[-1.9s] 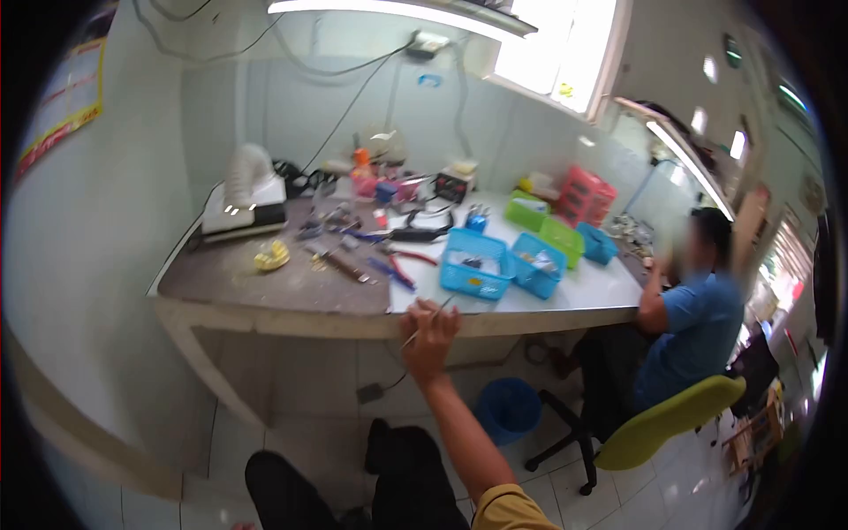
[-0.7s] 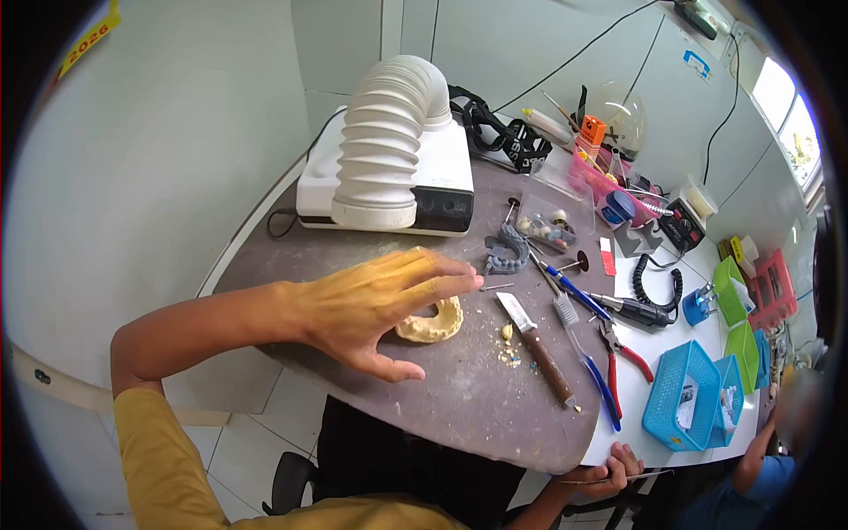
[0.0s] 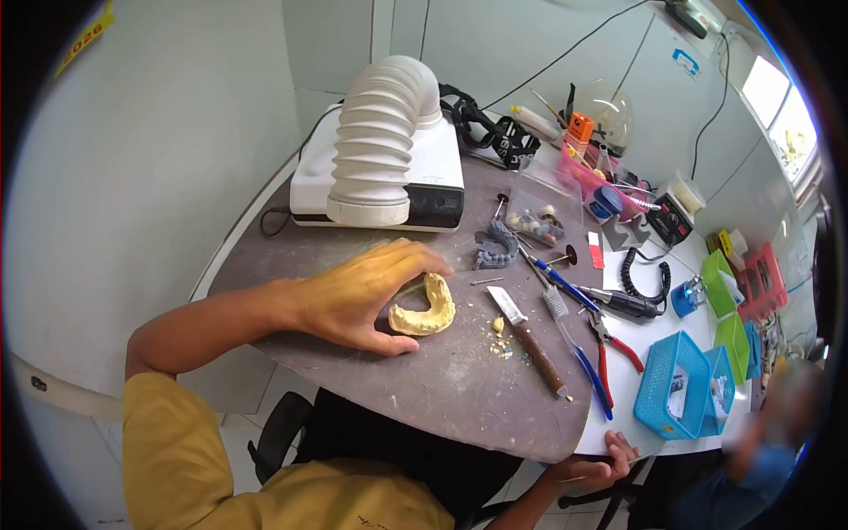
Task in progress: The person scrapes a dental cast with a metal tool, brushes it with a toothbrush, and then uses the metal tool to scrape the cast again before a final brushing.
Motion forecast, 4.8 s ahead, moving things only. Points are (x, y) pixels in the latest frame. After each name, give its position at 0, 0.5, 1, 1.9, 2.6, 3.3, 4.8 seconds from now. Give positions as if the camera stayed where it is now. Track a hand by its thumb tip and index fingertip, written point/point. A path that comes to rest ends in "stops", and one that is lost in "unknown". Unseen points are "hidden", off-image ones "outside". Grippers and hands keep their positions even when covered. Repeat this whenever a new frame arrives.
yellow dental cast: (427, 311) (431, 303) (427, 284) (429, 282) (431, 279) (427, 277) (440, 292)
thin metal scraping tool: (603, 470) (665, 452) (501, 311) (499, 334) (487, 328) (508, 338) (500, 326)
left hand: (406, 343)/(451, 267) (416, 330)/(443, 265) (417, 305)/(450, 246) (398, 303)/(447, 242) (429, 316)/(453, 254) (420, 310)/(442, 257) (409, 316)/(435, 289)
right hand: (608, 470)/(609, 446) (659, 501)/(696, 428) (476, 317)/(483, 288) (470, 313)/(481, 302) (464, 313)/(471, 299) (478, 320)/(488, 309) (475, 312)/(490, 303)

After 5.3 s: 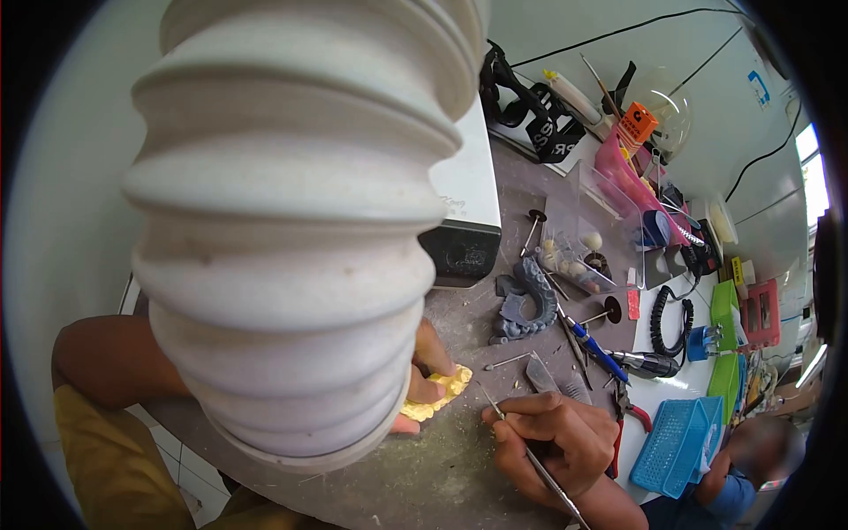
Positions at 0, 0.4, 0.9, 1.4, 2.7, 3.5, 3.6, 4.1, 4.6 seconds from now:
yellow dental cast: (439, 395) (437, 394) (438, 392) (434, 394) (435, 395) (440, 388) (440, 388) (430, 388) (420, 389)
thin metal scraping tool: (534, 458) (522, 458) (533, 458) (525, 465) (524, 464) (498, 471) (499, 470) (489, 462) (502, 473)
left hand: (393, 423)/(434, 397) (397, 427)/(438, 397) (393, 427)/(431, 405) (397, 427)/(431, 397) (398, 431)/(411, 398) (406, 433)/(447, 366) (404, 432)/(459, 344) (401, 433)/(452, 327) (425, 433)/(474, 316)
right hand: (494, 422)/(514, 420) (489, 422)/(507, 424) (492, 423)/(512, 424) (490, 426)/(509, 429) (488, 427)/(504, 431) (471, 437)/(482, 435) (471, 436)/(482, 433) (472, 434)/(486, 441) (462, 425)/(481, 425)

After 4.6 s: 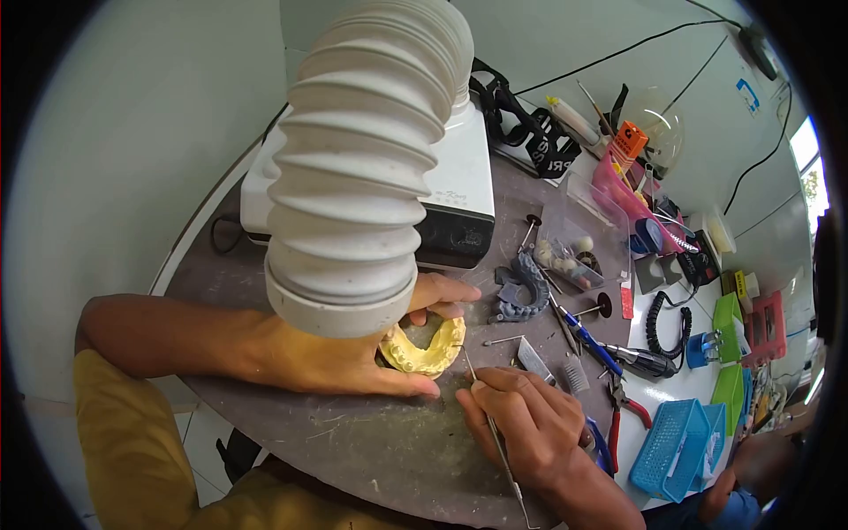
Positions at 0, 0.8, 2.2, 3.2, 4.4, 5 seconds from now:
yellow dental cast: (425, 351) (427, 357) (443, 354) (443, 352) (448, 355) (441, 359)
thin metal scraping tool: (497, 439) (512, 425) (505, 431) (499, 440) (465, 426) (499, 445)
left hand: (427, 395)/(473, 290) (395, 395)/(448, 294) (403, 386)/(452, 317) (399, 365)/(458, 318) (407, 370)/(453, 333) (414, 369)/(455, 327)
right hand: (461, 392)/(478, 389) (488, 409)/(505, 395) (492, 414)/(499, 407) (467, 419)/(489, 414) (468, 432)/(466, 421) (471, 416)/(481, 416)

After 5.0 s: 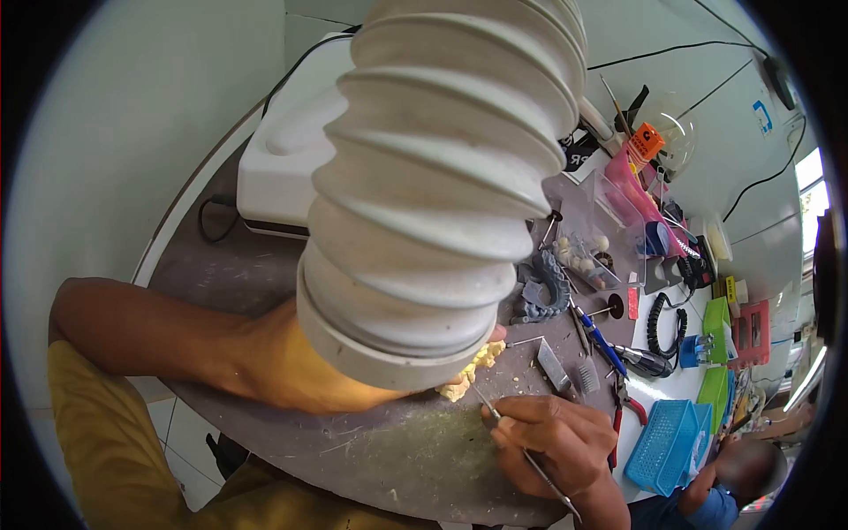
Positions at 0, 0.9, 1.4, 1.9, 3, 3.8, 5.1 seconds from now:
yellow dental cast: (473, 370) (469, 370) (467, 372) (483, 388) (463, 369) (465, 364) (474, 372)
thin metal scraping tool: (525, 452) (532, 450) (548, 457) (587, 443) (593, 424) (576, 417) (509, 451)
left hand: (445, 381)/(488, 335) (440, 384)/(485, 346) (451, 390)/(486, 349) (430, 432)/(488, 432) (440, 410)/(492, 298) (437, 402)/(489, 302) (427, 398)/(508, 333)
right hand: (494, 423)/(508, 424) (495, 416)/(510, 419) (506, 427)/(533, 424) (555, 413)/(584, 405) (524, 380)/(543, 370) (512, 371)/(531, 366) (472, 420)/(493, 414)

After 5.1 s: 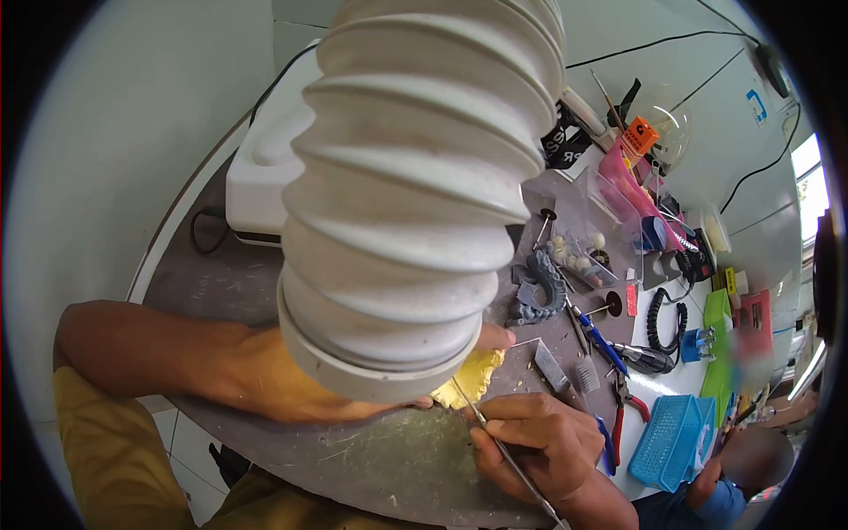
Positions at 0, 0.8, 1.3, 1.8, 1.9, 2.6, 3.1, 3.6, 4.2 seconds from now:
yellow dental cast: (469, 378) (453, 377) (452, 380) (450, 375) (451, 373) (443, 371) (443, 373) (439, 373) (444, 379)
thin metal scraping tool: (507, 454) (604, 339) stops
blue and clear toothbrush: (596, 416) (596, 416) (596, 416) (596, 416) (599, 403) (512, 406) (489, 413) (507, 390) (526, 410)
wooden-handled knife: (566, 390) (566, 390) (572, 399) (568, 435) (557, 442) stops
left hand: (423, 405)/(503, 338) (421, 404)/(502, 336) (427, 402)/(499, 328) (421, 400)/(486, 327) (417, 399)/(484, 323) (423, 405)/(489, 320) (416, 415)/(495, 318) (418, 414)/(491, 315) (427, 404)/(462, 347)
right hand: (469, 425)/(490, 419) (653, 360)/(668, 325) (567, 415)/(584, 388) (574, 412)/(582, 392) (599, 406)/(609, 390) (530, 432)/(530, 426) (503, 436)/(507, 425) (513, 418)/(524, 396) (540, 461)/(545, 407)

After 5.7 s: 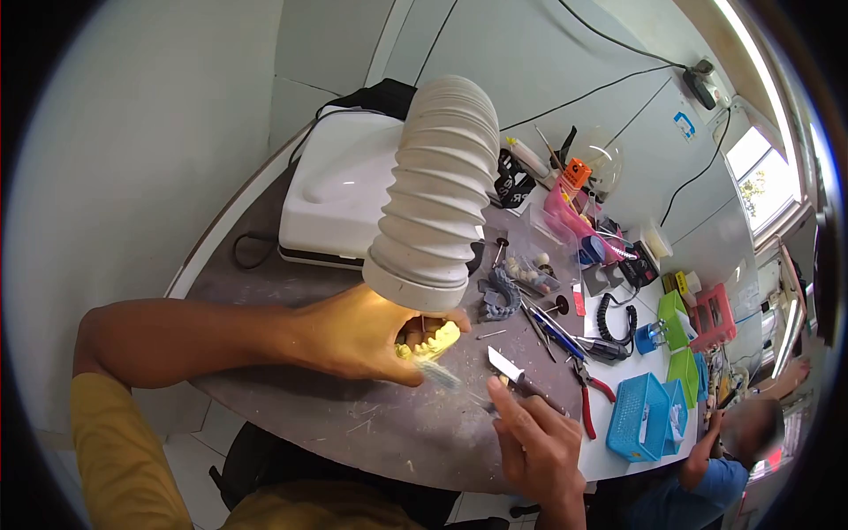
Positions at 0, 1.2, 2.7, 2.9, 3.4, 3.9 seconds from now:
yellow dental cast: (432, 343) (448, 334) (458, 323) (455, 327) (447, 350) (444, 348)
blue and clear toothbrush: (477, 397) (552, 386) (525, 368) (504, 377) (496, 406) (501, 400)
left hand: (429, 376)/(464, 322) (448, 371)/(478, 318) (442, 357)/(468, 316) (437, 356)/(452, 314) (439, 372)/(448, 333) (425, 374)/(455, 317)
right hand: (512, 405)/(506, 363) (555, 408)/(567, 364) (547, 388)/(547, 352) (529, 408)/(534, 370) (515, 432)/(524, 381) (521, 427)/(534, 382)

